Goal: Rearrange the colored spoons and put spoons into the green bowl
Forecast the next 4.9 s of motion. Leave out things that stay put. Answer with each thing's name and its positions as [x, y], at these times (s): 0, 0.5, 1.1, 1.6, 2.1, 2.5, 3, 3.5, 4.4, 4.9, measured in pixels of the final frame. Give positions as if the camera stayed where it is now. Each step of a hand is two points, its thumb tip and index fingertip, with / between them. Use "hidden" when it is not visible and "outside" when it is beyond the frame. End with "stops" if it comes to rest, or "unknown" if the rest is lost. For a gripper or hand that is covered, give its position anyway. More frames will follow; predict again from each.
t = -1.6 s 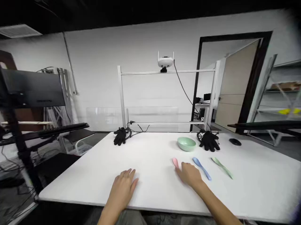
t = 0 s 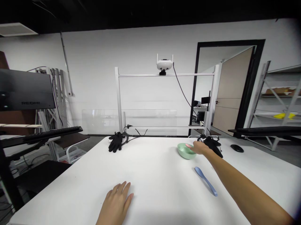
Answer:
left hand: [130, 195]/[130, 184] [130, 196]/[130, 185] [130, 197]/[131, 186] [135, 195]/[135, 184] [137, 195]/[137, 184] [135, 195]/[135, 184] [134, 196]/[134, 185] [140, 196]/[139, 184] [139, 196]/[139, 184] [137, 197]/[137, 186]
right hand: [187, 146]/[194, 148] [186, 153]/[192, 149] [190, 151]/[193, 149] [194, 152]/[198, 154] [196, 153]/[201, 155] [194, 153]/[198, 154] [195, 155]/[199, 156] [195, 184]/[195, 176] [196, 166]/[196, 162] [192, 150]/[196, 151]

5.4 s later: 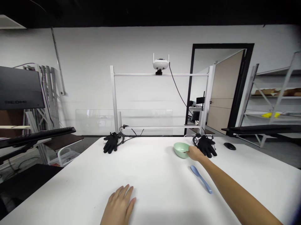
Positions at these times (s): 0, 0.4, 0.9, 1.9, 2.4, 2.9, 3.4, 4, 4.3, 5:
pink plastic spoon: [187, 152] [186, 146] [185, 160] [187, 178] [187, 181] stops
blue plastic spoon: [201, 178] [201, 178] [201, 178] [201, 178] [201, 178] [201, 178] [201, 178] [203, 179] [201, 177] [189, 171]
right hand: [188, 152]/[189, 152] [187, 147]/[189, 149] [188, 160]/[190, 167] [189, 177]/[189, 182] [189, 183]/[189, 186] [188, 178]/[192, 184] [199, 176]/[202, 177] [197, 176]/[201, 178] [196, 173]/[200, 176] [188, 170]/[191, 175]

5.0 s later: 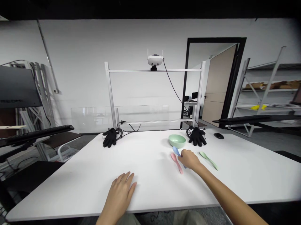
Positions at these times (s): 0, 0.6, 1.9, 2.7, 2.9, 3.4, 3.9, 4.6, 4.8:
pink plastic spoon: [176, 162] [176, 162] [190, 160] [190, 161] [190, 162] [189, 162] [190, 162] [184, 140] [182, 141]
blue plastic spoon: [179, 156] [171, 163] stops
left hand: [134, 184]/[134, 175] [132, 185]/[132, 176] [133, 184]/[133, 175] [134, 184]/[134, 175] [135, 183]/[135, 174] [136, 165]/[137, 161] [136, 168]/[137, 163] [136, 162]/[136, 158] [137, 159]/[137, 155]
right hand: [180, 157]/[183, 161] [174, 165]/[172, 162] [192, 162]/[192, 163] [187, 156]/[197, 171] [189, 159]/[197, 172] [190, 164]/[193, 167] [194, 163]/[194, 166] [185, 141]/[188, 144] [181, 140]/[185, 143]

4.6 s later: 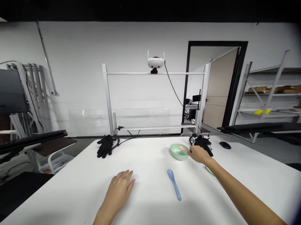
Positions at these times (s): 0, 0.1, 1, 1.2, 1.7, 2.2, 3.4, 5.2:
pink plastic spoon: [188, 151] [185, 152] [181, 153] [182, 154] [182, 154] [182, 154] [190, 152] [186, 155]
left hand: [133, 180]/[133, 173] [133, 176]/[134, 169] [134, 171]/[134, 165] [135, 172]/[135, 165] [136, 173]/[136, 166] [133, 176]/[133, 169] [135, 176]/[135, 169] [132, 182]/[133, 174]
right hand: [188, 152]/[191, 155] [183, 150]/[188, 153] [182, 152]/[186, 155] [184, 152]/[187, 154] [192, 169]/[194, 171] [186, 153]/[189, 155] [192, 154]/[196, 162] [186, 154]/[189, 156]

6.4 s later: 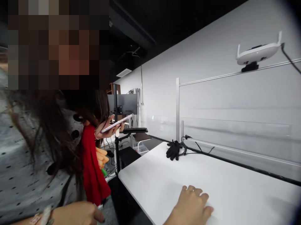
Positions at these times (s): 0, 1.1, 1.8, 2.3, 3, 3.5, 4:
left hand: [213, 214]/[210, 205] [208, 196]/[207, 188] [209, 201]/[206, 192] [154, 178]/[154, 183] [219, 197]/[217, 188] stops

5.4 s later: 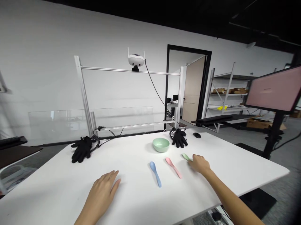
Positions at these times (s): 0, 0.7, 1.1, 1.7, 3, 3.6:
pink plastic spoon: [173, 167] [173, 167] [173, 167] [173, 167] [175, 164] [186, 161]
green plastic spoon: [189, 160] [183, 157] [170, 165] [168, 167] stops
right hand: [191, 160]/[193, 161] [186, 159]/[187, 163] [172, 166]/[174, 169] [172, 170]/[168, 161] [180, 167]/[179, 167] [188, 163]/[190, 165]

